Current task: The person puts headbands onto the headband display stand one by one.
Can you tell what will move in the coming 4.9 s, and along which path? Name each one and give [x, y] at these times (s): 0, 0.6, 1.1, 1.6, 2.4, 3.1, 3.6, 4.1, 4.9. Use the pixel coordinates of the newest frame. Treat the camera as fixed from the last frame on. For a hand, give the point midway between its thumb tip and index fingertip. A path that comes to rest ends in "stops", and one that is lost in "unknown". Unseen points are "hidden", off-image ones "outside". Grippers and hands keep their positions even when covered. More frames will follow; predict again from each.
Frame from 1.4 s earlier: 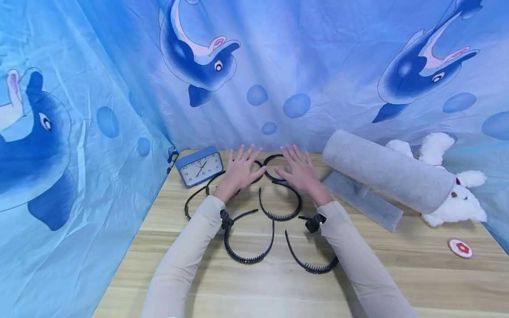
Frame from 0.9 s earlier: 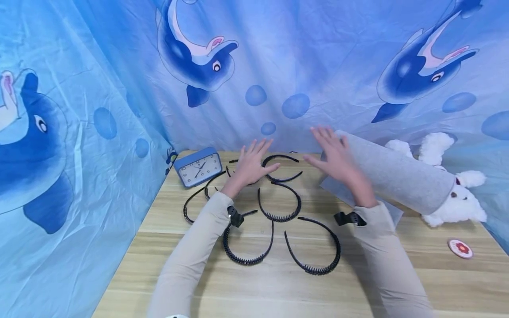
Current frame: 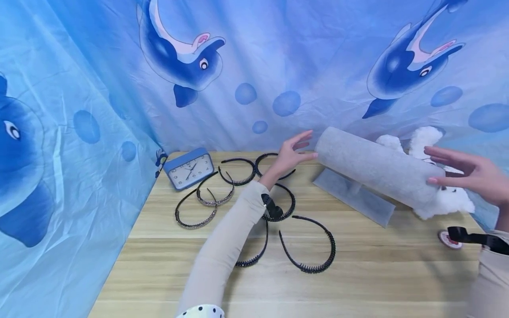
gray velvet headband display stand: [375, 170] [371, 168] [353, 157] [338, 147] [333, 140] stops
left hand: [312, 142] [316, 142] [300, 138] [290, 137] [287, 135] [285, 138] [265, 148] [248, 165] [250, 173]
right hand: [426, 163] [426, 169] [403, 152] [385, 134] [367, 128] stops

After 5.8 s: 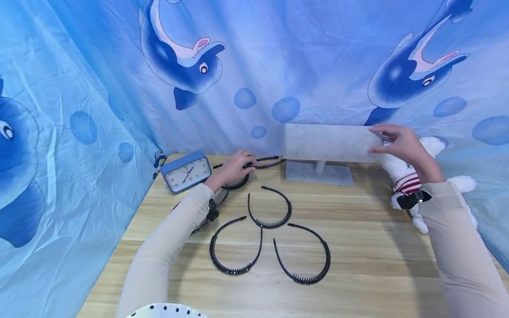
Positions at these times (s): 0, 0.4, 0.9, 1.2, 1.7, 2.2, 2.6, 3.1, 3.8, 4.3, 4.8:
black toothed headband: [263, 163] [261, 160] [259, 156] [260, 155] [266, 154] [271, 148] [273, 144] [278, 142] [281, 141] [282, 142] [286, 142]
left hand: [252, 168] [252, 157] [244, 142] [247, 137] [255, 137] [263, 137] [267, 135] [275, 132] [279, 132] [279, 138] [283, 139]

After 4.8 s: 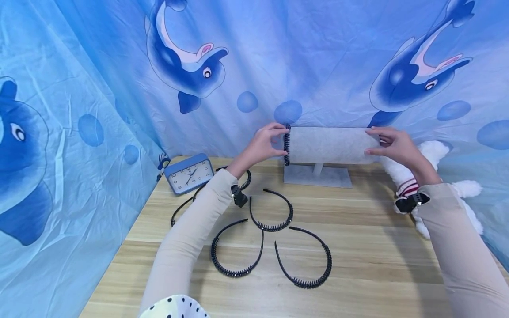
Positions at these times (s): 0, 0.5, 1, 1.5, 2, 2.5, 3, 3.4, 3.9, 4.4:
black toothed headband: [287, 145] [297, 145] [312, 145] [322, 145] [326, 145] [327, 144] [322, 145] [319, 145] [326, 145] [337, 145]
left hand: [285, 142] [295, 140] [311, 139] [322, 139] [327, 140] [327, 145] [322, 140] [320, 139] [325, 141] [337, 140]

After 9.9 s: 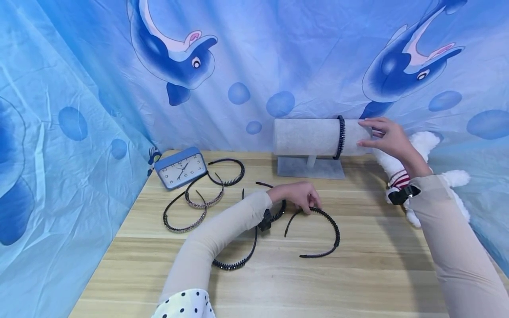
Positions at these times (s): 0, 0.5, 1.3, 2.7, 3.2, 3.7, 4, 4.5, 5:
black toothed headband: [313, 232] [301, 226] [292, 226] [253, 174] [247, 153] [257, 142] [261, 140] [269, 138] [275, 139]
left hand: [312, 213] [303, 205] [290, 204] [235, 159] [230, 144] [242, 138] [249, 135] [261, 130] [270, 131]

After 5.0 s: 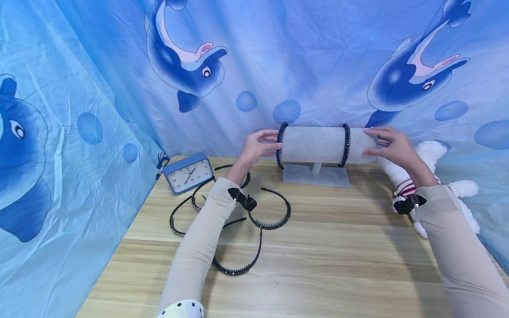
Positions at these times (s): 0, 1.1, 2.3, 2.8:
left hand: [276, 138] [278, 140] [282, 133] [289, 134]

